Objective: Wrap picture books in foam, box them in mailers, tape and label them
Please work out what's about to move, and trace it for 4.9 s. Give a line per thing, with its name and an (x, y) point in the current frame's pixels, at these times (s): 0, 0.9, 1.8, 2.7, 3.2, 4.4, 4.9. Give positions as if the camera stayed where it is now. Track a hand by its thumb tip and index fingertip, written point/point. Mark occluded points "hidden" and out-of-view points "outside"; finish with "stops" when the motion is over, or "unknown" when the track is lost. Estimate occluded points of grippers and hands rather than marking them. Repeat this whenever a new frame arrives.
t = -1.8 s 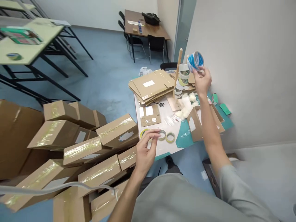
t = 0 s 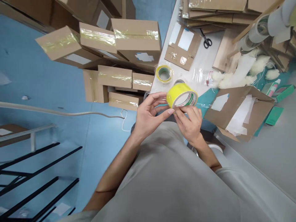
yellowish clear tape roll: (182, 97) outside outside hidden hidden hidden hidden
left hand: (174, 110)/(165, 93) outside unknown
right hand: (173, 113)/(169, 106) outside outside unknown

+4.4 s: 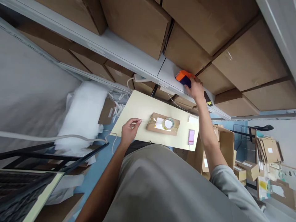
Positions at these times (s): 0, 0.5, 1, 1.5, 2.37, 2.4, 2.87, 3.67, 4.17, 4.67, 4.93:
yellowish clear tape roll: (168, 124) (168, 124) (168, 124) (171, 123) (188, 151) (189, 153) (201, 150) (180, 127) (167, 130) (177, 138) (188, 138)
orange and blue tape dispenser: (186, 78) (168, 122) (166, 127) (166, 127) (185, 141) (186, 143) (184, 151) (166, 134) (156, 140) (161, 143) (172, 142)
left hand: (140, 122)/(139, 122) (140, 123)/(137, 124) (139, 124)/(138, 124) (142, 124)/(140, 125) (190, 112)/(182, 116) (193, 113)/(184, 116) (208, 121)/(198, 119) (143, 138)/(163, 141) (115, 161)/(122, 166) (150, 173)/(156, 181) (147, 156)/(151, 160)
right hand: (185, 84)/(188, 80) (170, 129)/(169, 127) (169, 133)/(167, 131) (172, 128)/(169, 129) (186, 152)/(175, 148) (187, 154)/(175, 150) (184, 162)/(177, 152) (163, 140)/(163, 134) (157, 145)/(158, 136) (165, 147)/(165, 138) (173, 147)/(174, 139)

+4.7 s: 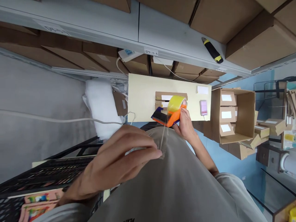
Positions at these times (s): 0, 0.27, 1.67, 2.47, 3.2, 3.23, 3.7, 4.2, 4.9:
yellowish clear tape roll: (177, 105) (189, 103) (188, 105) (189, 105) (180, 104) (180, 103) hidden hidden hidden
orange and blue tape dispenser: (167, 117) (179, 114) (188, 120) (184, 115) (179, 107) (179, 106) (171, 100) (171, 102) (182, 101)
left hand: (151, 147)/(158, 155) (147, 131)/(150, 135) unknown
right hand: (174, 120)/(170, 111) (182, 118)/(180, 110) (185, 122)/(186, 113) (185, 119)/(184, 111) (181, 112)/(182, 108) (180, 110)/(182, 107) (169, 104)/(175, 102) (169, 106)/(176, 104) (179, 106)/(185, 105)

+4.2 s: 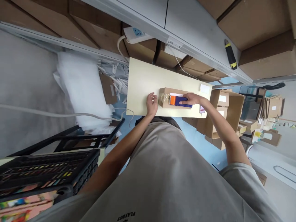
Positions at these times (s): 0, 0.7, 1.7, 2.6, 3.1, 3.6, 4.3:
orange and blue tape dispenser: (180, 101) (191, 101) (195, 102) (213, 36) stops
cardboard mailer with white labels: (176, 98) (178, 98) (180, 98) (185, 100) (178, 97) (178, 96) (167, 92)
left hand: (159, 96)/(157, 93) (173, 106)/(169, 88) (177, 107)/(167, 88) (188, 81)/(184, 67) (170, 96)/(162, 95) (163, 95)/(162, 90) (149, 97)/(149, 85)
right hand: (178, 104)/(182, 103) (188, 105)/(192, 104) (194, 105)/(193, 105) (217, 54)/(222, 35) (186, 95)/(191, 94) (191, 98)/(191, 96) (183, 101)/(188, 96)

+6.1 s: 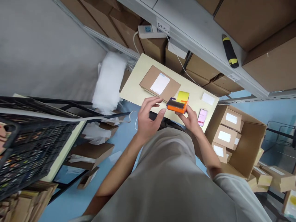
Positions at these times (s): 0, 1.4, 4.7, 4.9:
yellowish clear tape roll: (183, 97) (190, 107) (176, 102) (170, 106)
orange and blue tape dispenser: (177, 105) (184, 116) (170, 104) (165, 107)
cardboard mailer with white labels: (160, 84) (160, 84) hidden (158, 90)
left hand: (165, 109)/(164, 100) (169, 116)/(173, 112) unknown
right hand: (175, 112)/(177, 112) (186, 119)/(184, 120) (174, 107)/(173, 106) (167, 111)/(166, 109)

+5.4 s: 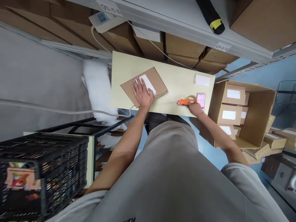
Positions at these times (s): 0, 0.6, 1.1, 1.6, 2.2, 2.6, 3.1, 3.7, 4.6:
yellowish clear tape roll: (192, 100) (170, 95) (179, 103) (182, 91) (181, 87) (175, 4) outside outside outside
orange and blue tape dispenser: (186, 102) (165, 97) (174, 105) (175, 93) (174, 85) outside outside outside outside
cardboard mailer with white labels: (144, 87) (138, 86) (140, 82) (146, 81) (145, 81) (129, 81) (129, 81) (146, 83) (146, 86)
left hand: (151, 88)/(142, 79) (154, 86)/(147, 76) (159, 96)/(159, 87) (159, 99)/(163, 90) (159, 98)/(162, 89) (144, 23)/(150, 19) (131, 40)/(141, 42) (151, 100)/(153, 93) (154, 98)/(155, 93)
right hand: (186, 106)/(187, 103) (170, 100)/(168, 96) (176, 109)/(176, 104) (174, 97)/(178, 93) (170, 87)/(175, 89) (158, 18)/(168, 15) outside (159, 104)/(161, 103) unknown

